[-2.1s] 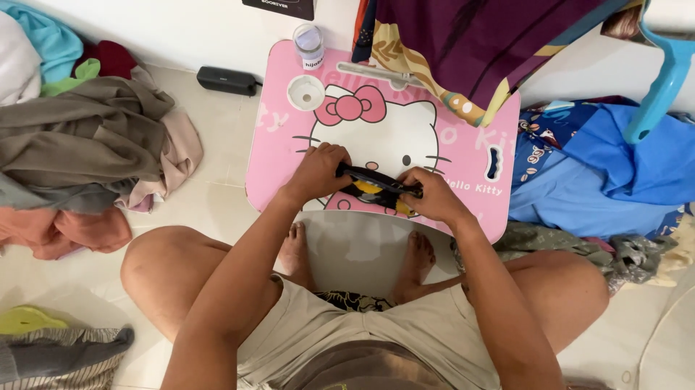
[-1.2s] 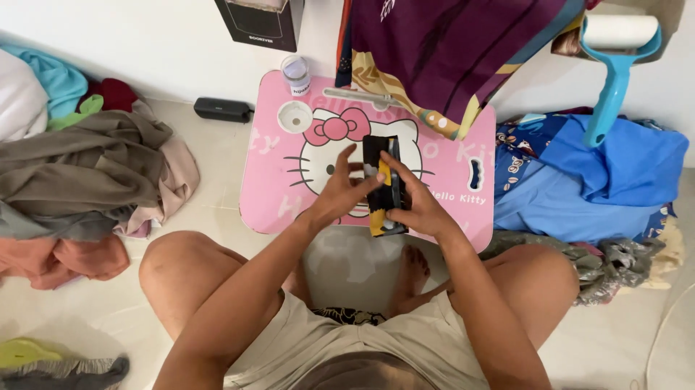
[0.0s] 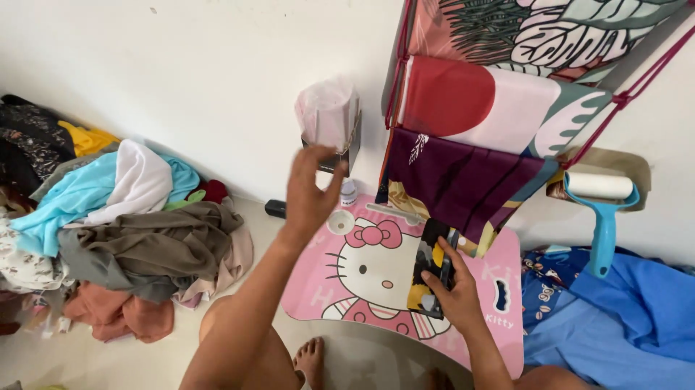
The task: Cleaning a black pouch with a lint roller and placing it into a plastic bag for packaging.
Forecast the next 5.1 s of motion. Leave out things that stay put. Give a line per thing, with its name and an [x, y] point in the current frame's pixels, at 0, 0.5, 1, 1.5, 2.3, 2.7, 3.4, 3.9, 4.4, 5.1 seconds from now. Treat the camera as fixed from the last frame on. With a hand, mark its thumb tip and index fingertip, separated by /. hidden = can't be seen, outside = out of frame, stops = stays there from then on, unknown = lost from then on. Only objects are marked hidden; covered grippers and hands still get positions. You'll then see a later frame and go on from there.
black and yellow fabric pouch: [432, 269] [428, 269] [425, 268] [421, 268] [424, 267] [425, 267] [426, 268] [431, 267] [477, 233] [446, 252]
clear plastic bag: hidden hidden hidden [326, 113] [322, 98] [320, 93] [296, 71] [254, 59] [374, 178] [396, 233]
left hand: [343, 166]/[334, 152] [335, 129]/[336, 122] [292, 95]/[292, 92] [309, 103]/[311, 94] [300, 59]/[291, 71] [292, 54]/[286, 52] [245, 2]/[242, 10] [183, 27]/[170, 8] [346, 208]/[374, 176] [379, 250]/[414, 257]
right hand: [424, 278]/[438, 241] [419, 279]/[433, 242] [416, 277]/[428, 240] [411, 277]/[422, 242] [414, 275]/[427, 241] [414, 275]/[428, 242] [415, 274]/[429, 242] [422, 273]/[438, 241] [463, 243]/[488, 203] [439, 270]/[456, 223]

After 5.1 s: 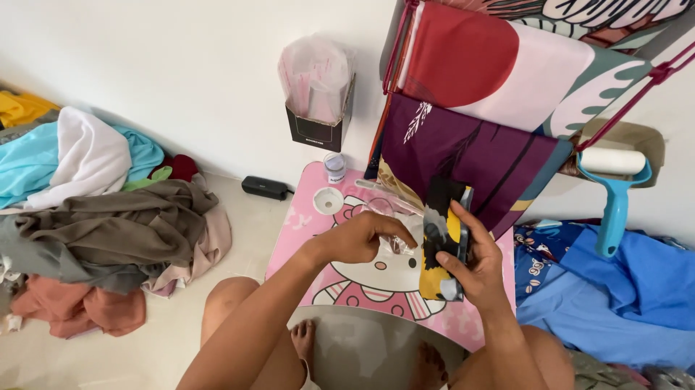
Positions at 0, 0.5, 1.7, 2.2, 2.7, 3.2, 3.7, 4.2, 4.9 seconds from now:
black and yellow fabric pouch: [445, 239] [461, 229] [407, 239] [391, 244] [386, 246] [376, 253] [377, 246] [396, 244] [392, 252]
clear plastic bag: [393, 220] [392, 184] [359, 246] [357, 256] [357, 267] [364, 274] [366, 280] [363, 256] [356, 270]
left hand: [374, 238]/[413, 246] [358, 204]/[393, 166] [332, 239]/[299, 222] [330, 253]/[305, 220] [334, 267]/[334, 234] [353, 289]/[351, 262] [356, 296]/[354, 257] [343, 260]/[342, 229] [344, 287]/[330, 303]
right hand: [438, 258]/[457, 208] [451, 237]/[474, 200] [394, 251]/[414, 215] [379, 257]/[392, 220] [384, 266]/[379, 233] [383, 272]/[373, 248] [382, 264]/[373, 239] [396, 258]/[389, 225] [395, 271]/[383, 241]

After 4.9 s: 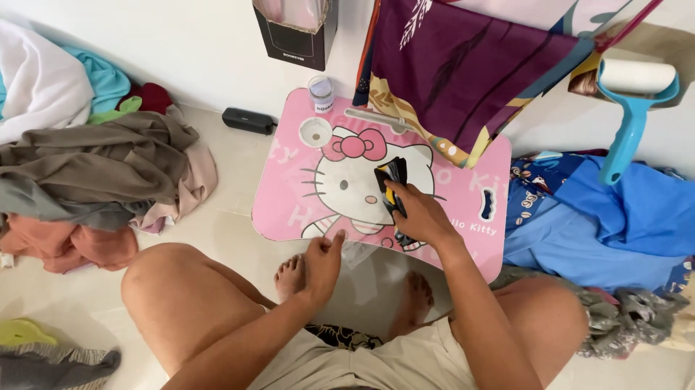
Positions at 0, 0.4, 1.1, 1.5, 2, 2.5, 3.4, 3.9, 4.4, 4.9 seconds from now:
black and yellow fabric pouch: [395, 195] [404, 197] [431, 213] [415, 219] [399, 221] [399, 227] [401, 207] [388, 193] [386, 187] [374, 190]
clear plastic bag: [356, 214] [358, 210] [362, 178] [354, 163] [358, 168] [363, 175] [372, 170] [365, 157] [364, 153] [366, 179]
left hand: [344, 232]/[330, 249] [347, 236]/[344, 242] [355, 167]/[350, 163] [355, 161]/[354, 165] [370, 176]/[363, 178] [382, 182]/[389, 181] [371, 171]/[390, 169] [380, 179]/[377, 165] [336, 156]/[390, 159] [313, 161]/[361, 153]
right hand: [399, 215]/[386, 183] [407, 216]/[396, 180] [425, 225]/[431, 171] [409, 232]/[416, 181] [392, 233]/[396, 181] [394, 243]/[391, 195] [407, 226]/[447, 164] [405, 222]/[446, 167] [407, 222]/[453, 162] [396, 230]/[431, 171]

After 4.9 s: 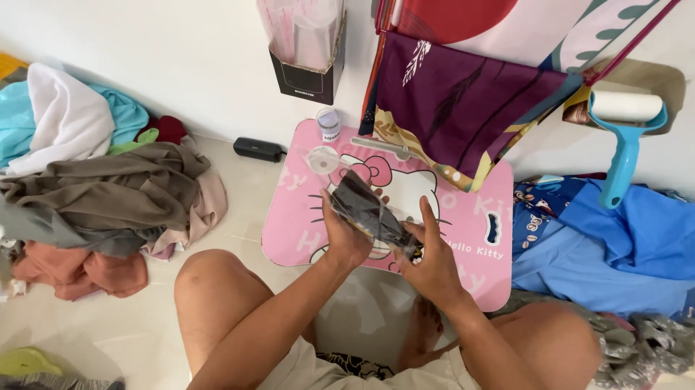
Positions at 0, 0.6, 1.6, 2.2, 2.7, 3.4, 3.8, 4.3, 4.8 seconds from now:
black and yellow fabric pouch: [375, 216] [374, 208] [362, 203] [370, 208] [379, 211] [378, 215] [379, 213] [394, 217] [393, 224]
clear plastic bag: [367, 206] [374, 212] [365, 206] [373, 212] [385, 218] [389, 226] [392, 227] [396, 218] [396, 222]
left hand: [317, 189]/[362, 181] [336, 190]/[370, 184] [323, 178]/[362, 176] [329, 176]/[365, 179] [339, 175]/[376, 192] [338, 176]/[381, 197] [354, 193]/[394, 207] [340, 171]/[352, 173] [346, 166]/[348, 167]
right hand: [396, 254]/[428, 198] [388, 250]/[431, 199] [387, 255]/[413, 229] [383, 258]/[380, 232] [374, 261]/[370, 219] [385, 272]/[378, 217] [385, 259]/[382, 207] [428, 230]/[420, 218] [436, 240]/[423, 223]

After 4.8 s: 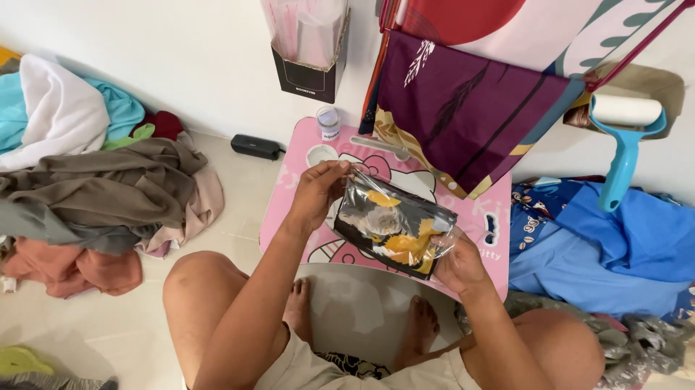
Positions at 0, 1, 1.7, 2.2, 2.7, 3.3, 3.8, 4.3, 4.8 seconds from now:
black and yellow fabric pouch: [393, 223] [391, 226] [373, 219] [375, 212] [383, 215] [385, 208] [381, 208] [374, 199] [351, 179]
clear plastic bag: [396, 221] [394, 222] [383, 237] [386, 234] [391, 232] [393, 229] [390, 222] [382, 214] [355, 182]
left hand: [347, 164]/[350, 166] [336, 156]/[333, 153] [323, 184]/[373, 201] [324, 181]/[380, 194] [331, 178]/[385, 186] [351, 185]/[374, 189] [358, 188]/[379, 191] [352, 184]/[369, 186] [336, 180]/[351, 174]
right hand: [436, 240]/[423, 223] [432, 236]/[418, 224] [382, 267]/[366, 227] [384, 262]/[365, 227] [388, 256]/[365, 224] [386, 256]/[361, 235] [384, 267]/[372, 229] [384, 258]/[369, 236] [390, 279]/[389, 255]

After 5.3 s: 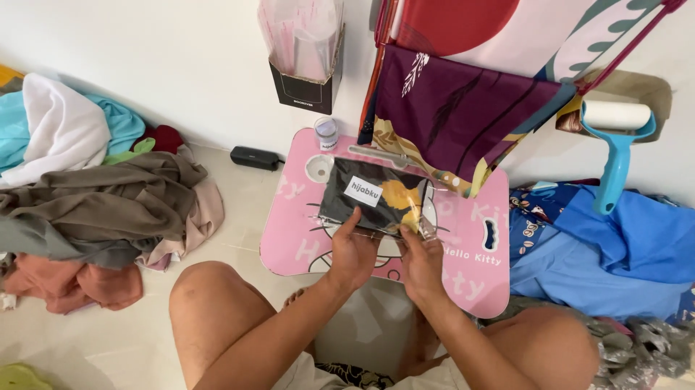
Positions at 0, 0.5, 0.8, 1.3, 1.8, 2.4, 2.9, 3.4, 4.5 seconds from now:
black and yellow fabric pouch: [375, 197] [413, 225] [399, 232] [399, 199] [393, 225] stops
clear plastic bag: [380, 199] [414, 219] [400, 227] [398, 201] [392, 241] stops
left hand: [354, 206]/[374, 199] [404, 243]/[380, 215] [386, 221]/[378, 198] [380, 215]/[381, 207] [366, 280]/[367, 262] [383, 246]/[387, 213] [380, 247]/[386, 216] [377, 245]/[384, 215] [381, 227]/[387, 198]
right hand: [401, 226]/[410, 210] [426, 237]/[435, 201] [421, 233]/[430, 208] [421, 223]/[424, 224] [421, 273]/[414, 257] [372, 227]/[387, 202] [371, 229]/[387, 204] [375, 226]/[387, 206] [385, 224]/[393, 202]

